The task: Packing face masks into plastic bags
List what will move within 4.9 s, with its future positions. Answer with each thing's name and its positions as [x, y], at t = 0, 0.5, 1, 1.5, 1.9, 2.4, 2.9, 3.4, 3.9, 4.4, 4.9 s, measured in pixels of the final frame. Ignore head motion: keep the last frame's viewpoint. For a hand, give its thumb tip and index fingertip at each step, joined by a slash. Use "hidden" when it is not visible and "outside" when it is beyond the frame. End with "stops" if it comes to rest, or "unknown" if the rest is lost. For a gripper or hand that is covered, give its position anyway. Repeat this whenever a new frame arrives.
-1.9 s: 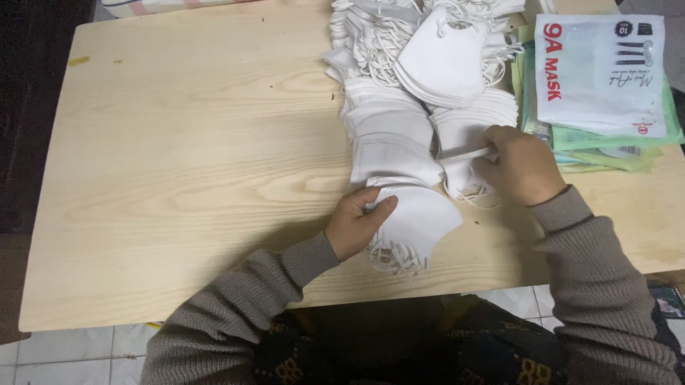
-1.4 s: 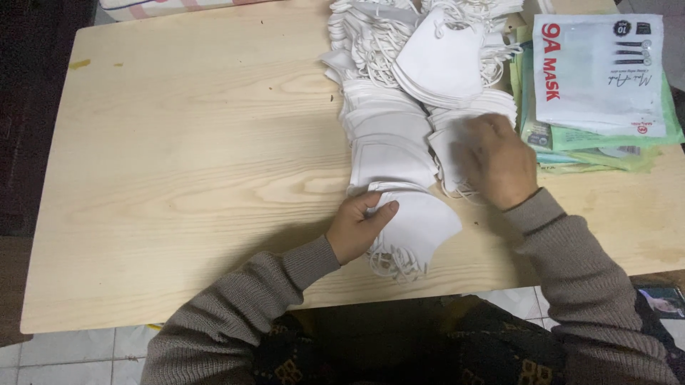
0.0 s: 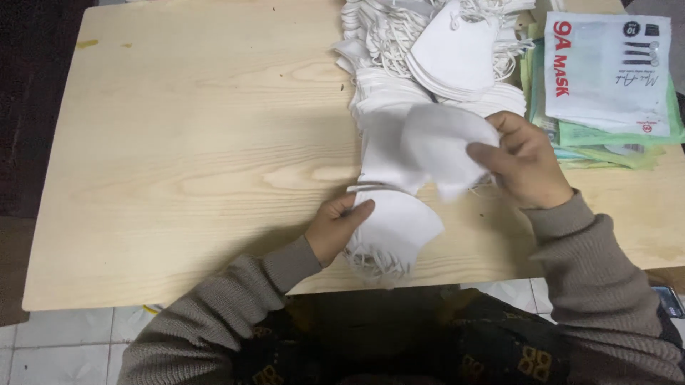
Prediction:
stack of white face masks: [394, 228] [384, 225] [373, 234] [379, 235] [384, 236] [395, 223] [393, 198] [407, 187] [384, 199] [385, 219] [385, 223]
single white face mask: [447, 148] [390, 214] hidden hidden hidden hidden hidden hidden hidden hidden hidden
left hand: [371, 204]/[382, 203] [368, 202]/[372, 192] [359, 219]/[354, 187] [346, 209]/[360, 191] [349, 197]/[363, 182] [342, 184]/[378, 202] [386, 200]/[388, 177] [391, 190]/[379, 155] [365, 136]/[397, 146] [389, 154]/[412, 182] [380, 157]/[401, 179]
right hand: [471, 147]/[479, 137] [407, 209]/[405, 190] [395, 261]/[386, 211] [388, 259]/[392, 215] [381, 243]/[382, 220] [419, 221]/[400, 203] [428, 173]/[401, 163] [427, 197]/[423, 173] [374, 229]/[382, 178] [402, 229]/[396, 199] [413, 224]/[396, 208]

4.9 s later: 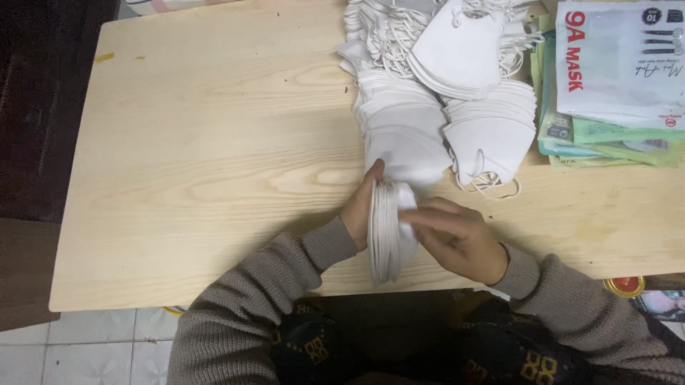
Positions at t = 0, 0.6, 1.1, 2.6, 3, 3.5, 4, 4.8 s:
left hand: [383, 161]/[407, 182] [380, 160]/[406, 180] [382, 159]/[399, 179] [389, 158]/[403, 169] [387, 159]/[405, 174] [385, 159]/[405, 176] [381, 159]/[409, 179] [383, 162]/[398, 171]
right hand: [418, 229]/[399, 214] [415, 231]/[405, 195] [406, 238]/[396, 213] [407, 229]/[397, 213] [418, 224]/[400, 211] [406, 241]/[397, 213] [400, 251]/[396, 207] [406, 236]/[402, 205]

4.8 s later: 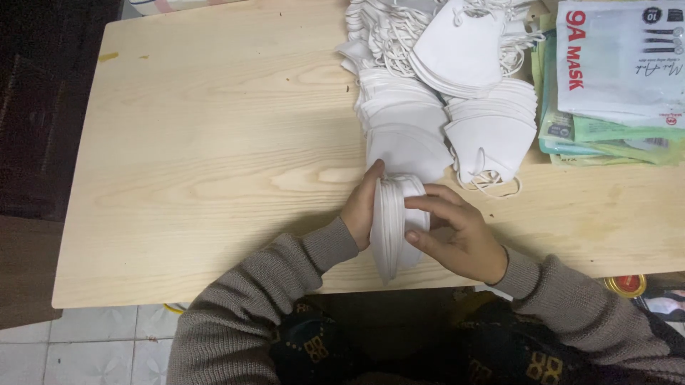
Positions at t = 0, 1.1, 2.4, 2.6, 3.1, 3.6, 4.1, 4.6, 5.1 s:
stack of white face masks: [397, 225] [398, 225] [400, 227] [401, 228] [402, 227] [402, 211] [452, 116] [417, 213] [414, 223]
left hand: [385, 161]/[399, 171] [388, 158]/[394, 165] [387, 161]/[392, 168] [390, 158]/[394, 168] [390, 159]/[395, 170] [387, 147]/[392, 150] [397, 177]/[378, 134] [412, 223]/[406, 194] [402, 219]/[396, 192]
right hand: [407, 234]/[403, 203] [418, 224]/[406, 198] [415, 225]/[405, 198] [409, 234]/[406, 197] [411, 229]/[403, 197] [413, 216]/[420, 157] [473, 140]/[504, 111] [428, 229]/[432, 180] [410, 249]/[430, 182]

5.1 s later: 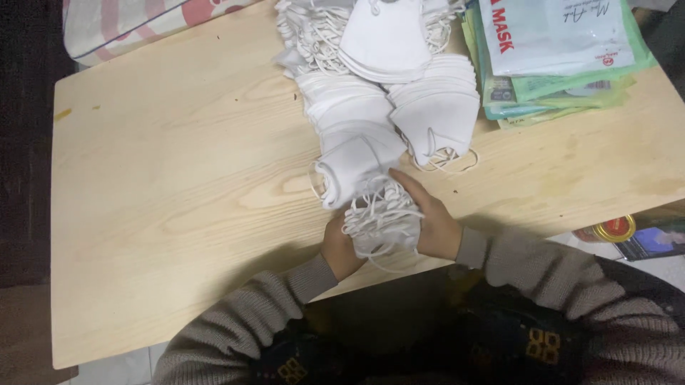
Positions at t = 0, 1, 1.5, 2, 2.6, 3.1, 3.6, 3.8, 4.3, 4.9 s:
stack of white face masks: [383, 217] [354, 192] [288, 172] [119, 228] [279, 203] [323, 241] [327, 228] [338, 186] [340, 181] [319, 196]
white 9A MASK plastic bag: [554, 30] [554, 30] outside [242, 191] [176, 232] [176, 232] [176, 232] [176, 232] [205, 223] [205, 227]
left hand: [370, 216]/[359, 190] [305, 261]/[298, 239] [304, 209]/[293, 187] [256, 215]/[242, 197] [288, 229]/[274, 197] [325, 255]/[330, 226] [326, 246]/[335, 226] [290, 206]/[283, 202] [307, 221]/[291, 193] [294, 211]/[288, 197]
right hand: [385, 243]/[390, 174] [503, 109]/[506, 83] [487, 73]/[499, 20] [306, 241]/[284, 233] [317, 197]/[302, 164] [346, 266]/[302, 233] [327, 230]/[313, 209] [336, 188]/[333, 164] [337, 184]/[337, 158] [315, 199]/[326, 169]

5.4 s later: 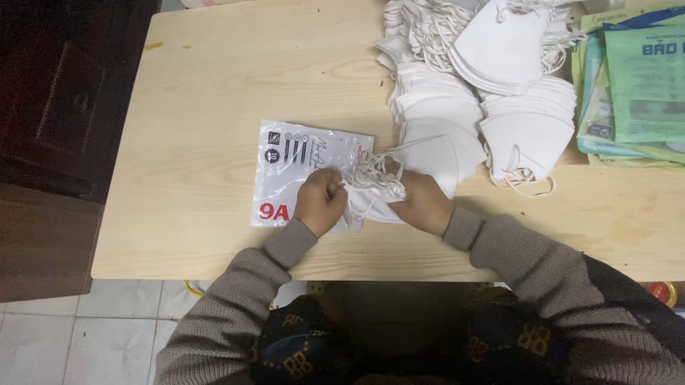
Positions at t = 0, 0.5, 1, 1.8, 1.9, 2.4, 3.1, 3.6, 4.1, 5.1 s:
white 9A MASK plastic bag: [312, 175] [311, 180] [313, 180] [321, 174] [325, 173] [327, 170] [324, 170] [327, 187] [330, 189] [333, 206]
left hand: [338, 188]/[339, 180] [339, 186]/[339, 181] [342, 189]/[340, 182] [347, 188]/[343, 183] [346, 190]/[343, 185] [344, 191]/[341, 183] [354, 196]/[351, 185] [369, 208]/[365, 203] [371, 212]/[369, 206] [348, 200]/[360, 199]
right hand: [380, 195]/[378, 167] [379, 192]/[383, 167] [372, 198]/[372, 179] [367, 204]/[365, 200] [365, 202]/[364, 193] [363, 213]/[370, 171] [369, 206]/[385, 163] [362, 199]/[378, 155] [355, 195]/[365, 166] [375, 260]/[373, 257]

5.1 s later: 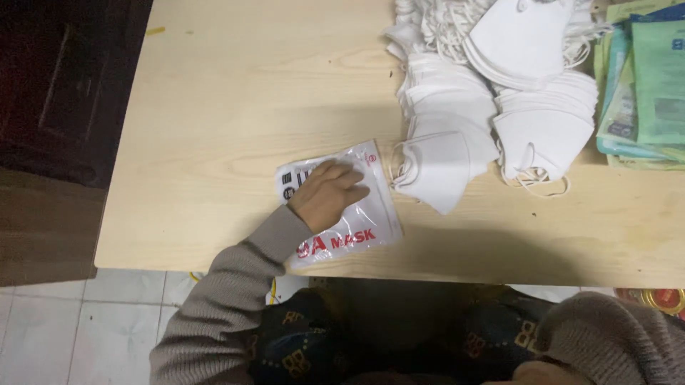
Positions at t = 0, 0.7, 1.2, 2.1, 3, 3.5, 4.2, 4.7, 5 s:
white 9A MASK plastic bag: [338, 205] [352, 229] [350, 233] [352, 228] [321, 208] [315, 194] [224, 127] [193, 125] [196, 130]
left hand: [353, 195]/[365, 194] [342, 204]/[349, 195] [333, 205]/[339, 198] [300, 203]/[304, 196] [288, 189]/[290, 188] [267, 179]/[271, 179] [202, 199]/[186, 183] [236, 226]/[224, 206] [252, 227]/[243, 206]
right hand: [380, 260]/[378, 257] [371, 207]/[341, 190] [395, 212]/[367, 192] [412, 224]/[388, 191] [395, 216]/[392, 201] [351, 202]/[341, 189] [243, 136]/[240, 127] [208, 127]/[210, 123] [216, 135]/[217, 131]

